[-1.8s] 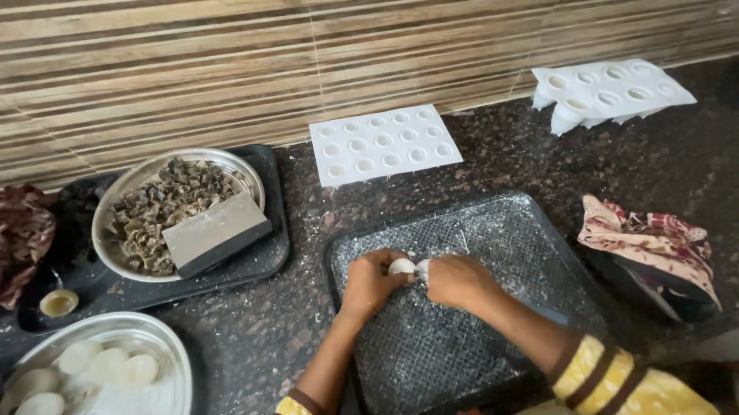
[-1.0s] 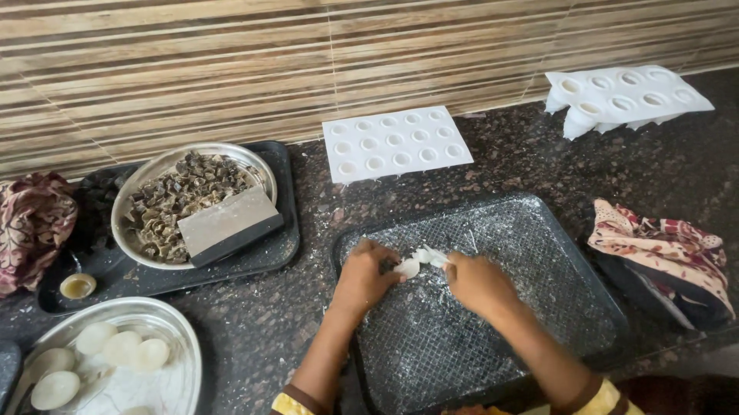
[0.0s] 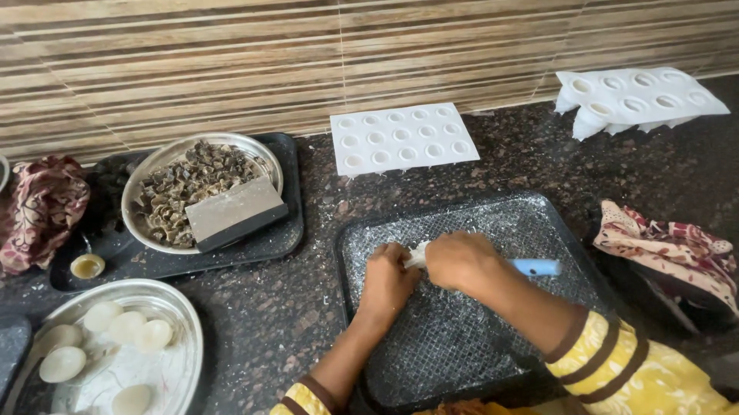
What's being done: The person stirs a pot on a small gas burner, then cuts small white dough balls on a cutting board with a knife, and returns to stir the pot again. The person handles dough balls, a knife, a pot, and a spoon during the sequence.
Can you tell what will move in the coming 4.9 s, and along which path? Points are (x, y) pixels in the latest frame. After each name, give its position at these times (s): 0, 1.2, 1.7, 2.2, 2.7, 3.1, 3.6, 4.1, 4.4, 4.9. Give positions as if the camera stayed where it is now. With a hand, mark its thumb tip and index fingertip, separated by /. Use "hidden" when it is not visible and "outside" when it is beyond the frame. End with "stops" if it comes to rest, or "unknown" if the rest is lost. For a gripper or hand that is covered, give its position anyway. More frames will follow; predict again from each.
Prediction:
blue-handled knife: (487, 263) (482, 239) (496, 264) (496, 249) (459, 215) (427, 199) (430, 194) (463, 221) (473, 285) (498, 257)
right hand: (450, 271)/(452, 273) (435, 245)/(439, 251) (449, 262)/(453, 271) (451, 257)/(462, 271) (429, 245)/(440, 252) (413, 243)/(424, 249) (416, 248)/(426, 255) (427, 262)/(441, 265) (446, 281)/(451, 294) (479, 252)/(480, 224)

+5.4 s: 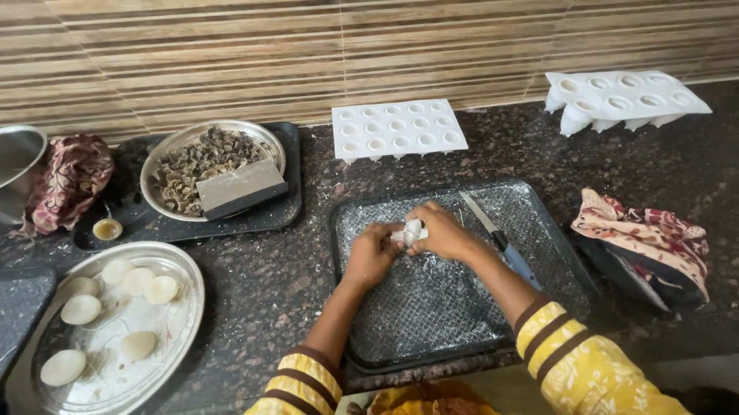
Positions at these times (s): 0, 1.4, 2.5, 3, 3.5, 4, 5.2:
white dough ball: (410, 233) (516, 243) outside outside hidden hidden hidden
white dough ball: (63, 368) hidden hidden hidden hidden hidden (44, 411)
left hand: (401, 244)/(401, 228) (406, 231)/(405, 225) (673, 343)/(666, 323) (652, 325)/(651, 314) (666, 331)/(659, 318) (472, 327)/(468, 315) outside
right hand: (410, 255)/(409, 223) (522, 238)/(509, 232) outside outside outside (602, 294)/(599, 288) (349, 300)/(346, 294)

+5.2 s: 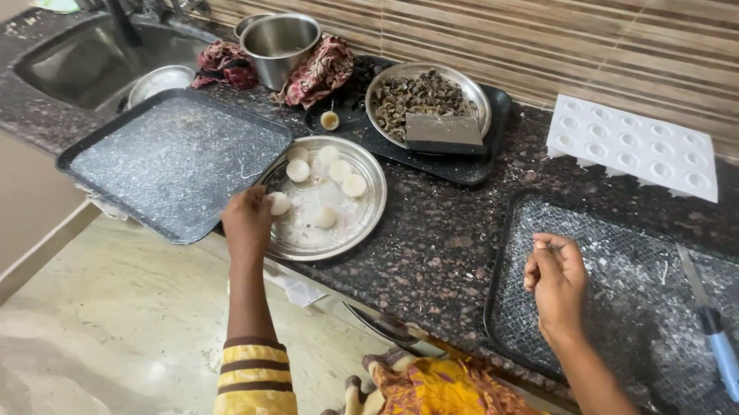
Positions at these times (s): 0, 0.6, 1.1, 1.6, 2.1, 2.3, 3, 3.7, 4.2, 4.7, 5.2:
blue-handled knife: (708, 317) (708, 317) (708, 317) (715, 310) outside outside outside outside (701, 295) (704, 276) (722, 328)
white dough ball: (277, 204) hidden hidden (616, 291) (645, 294) (645, 295) (643, 296) (636, 301) (627, 300) (619, 298) (610, 296)
left hand: (268, 200)/(260, 189) (362, 194)/(354, 176) (341, 190)/(331, 172) (597, 300)/(617, 285) (636, 312)/(646, 282) (635, 312)/(656, 281) (638, 315)/(655, 281) (640, 323)/(641, 288) (626, 314)/(619, 301) (606, 292)/(607, 270) (602, 279)/(599, 278)
right hand: (540, 244)/(536, 239) (633, 265)/(635, 259) (706, 283)/(715, 278) (693, 310)/(728, 301) outside/(732, 346) (733, 343)/(722, 353) (717, 323)/(726, 339) (706, 319)/(707, 320) (662, 320)/(662, 313) (652, 311)/(666, 305) (659, 321)/(663, 326)

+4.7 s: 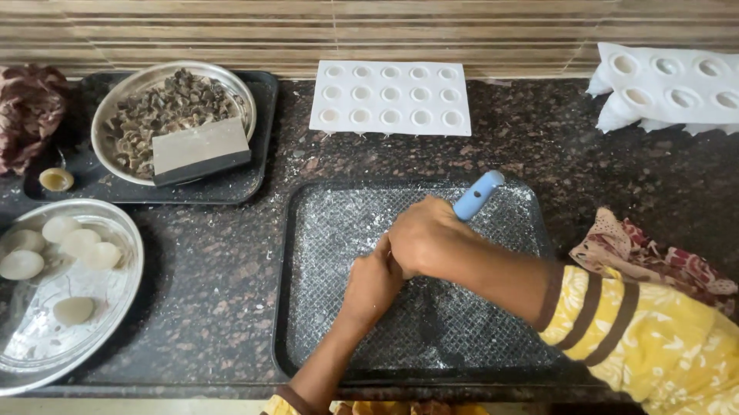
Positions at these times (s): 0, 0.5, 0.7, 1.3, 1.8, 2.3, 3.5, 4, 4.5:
blue-handled knife: (450, 216) (476, 254) (479, 297) (457, 292) (485, 260) (468, 243) (416, 238) (400, 235) (455, 259)
white dough ball: (402, 261) (398, 260) (394, 259) (386, 267) (374, 269) (376, 271) hidden hidden (374, 268)
left hand: (394, 256)/(393, 233) (385, 246)/(387, 243) (382, 243)/(384, 242) (380, 255)/(382, 248) (372, 259)/(386, 242) (387, 286)/(392, 244) (381, 285)/(385, 266) (379, 281)/(378, 246) (374, 280)/(376, 253)
right hand: (419, 267)/(431, 254) (431, 271)/(438, 271) (439, 286)/(445, 288) (430, 270)/(437, 289) (444, 261)/(443, 270) (427, 256)/(429, 264) (399, 274)/(400, 262) (399, 270)/(400, 263) (418, 276)/(414, 271)

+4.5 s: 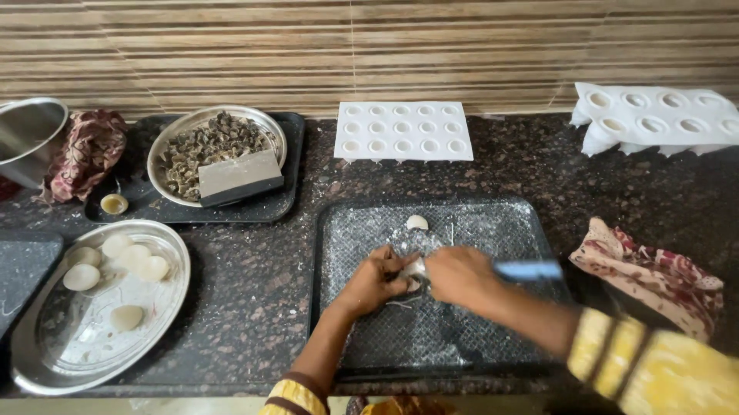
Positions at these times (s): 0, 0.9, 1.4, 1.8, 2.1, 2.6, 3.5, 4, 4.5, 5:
blue-handled knife: (485, 270) (448, 241) (448, 248) (455, 263) (456, 263) (360, 248) (384, 273) (455, 270) (460, 268) (486, 258)
white dough ball: (413, 272) (406, 278) (376, 238) (375, 257) (428, 234) stops
white dough ball: (152, 269) (152, 269) (152, 269) (152, 269) (152, 269) (142, 258) (243, 237) (388, 243) (401, 219) (412, 235)
left hand: (410, 288)/(411, 264) (411, 289)/(413, 264) (371, 233)/(376, 227) (390, 245)/(380, 236) (397, 260)/(379, 230) (155, 266)/(139, 253) (240, 253)/(233, 244) (376, 274)/(371, 246) (409, 231)/(403, 209) (410, 253)/(417, 223)
right hand: (451, 285)/(446, 282) (411, 237)/(411, 224) (409, 241)/(414, 232) (420, 243)/(431, 229) (436, 244)/(426, 239) (336, 224)/(334, 224) (365, 260)/(367, 261) (437, 254)/(436, 255) (443, 252)/(444, 260) (445, 250)/(451, 258)

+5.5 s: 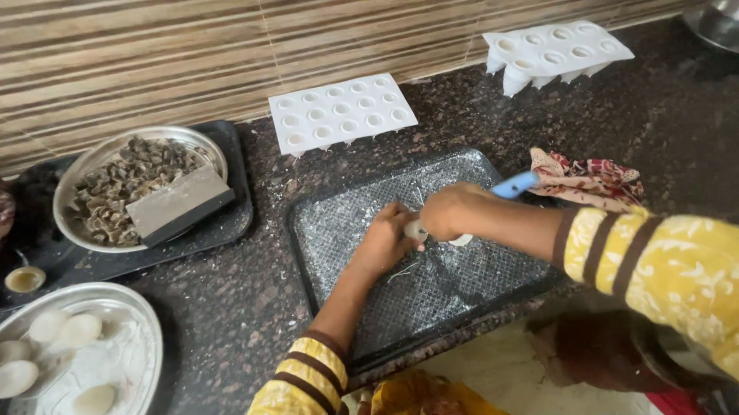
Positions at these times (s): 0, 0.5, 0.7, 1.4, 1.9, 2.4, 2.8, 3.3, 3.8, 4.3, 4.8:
blue-handled knife: (478, 203) (447, 197) (449, 202) (481, 226) (466, 271) (475, 211) (442, 201) (463, 256) (462, 235) (483, 223) (475, 214)
white dough ball: (461, 239) (461, 239) (461, 239) (461, 239) (461, 239) (461, 239) (461, 239) (461, 239) (461, 239) (461, 239) (460, 208)
white dough ball: (415, 231) (412, 227) (411, 226) (407, 221) (409, 223) (406, 224) (404, 224) (402, 224) (393, 222) (406, 212) (391, 216)
left hand: (421, 248)/(418, 217) (416, 247)/(413, 224) (408, 240)/(409, 224) (412, 230)/(411, 212) (414, 229)/(412, 210) (413, 223)/(410, 213) (416, 232)/(409, 225) (391, 227)/(398, 212) (394, 241)/(388, 210) (416, 218)/(402, 194) (400, 216)/(382, 210)
right hand: (448, 232)/(449, 230) (433, 243)/(436, 230) (432, 245)/(433, 231) (437, 242)/(445, 246) (434, 256)/(434, 251) (432, 232)/(440, 232) (420, 232)/(433, 221) (436, 254)/(437, 257) (438, 224)/(441, 225) (471, 202)/(478, 181) (427, 215)/(432, 199)

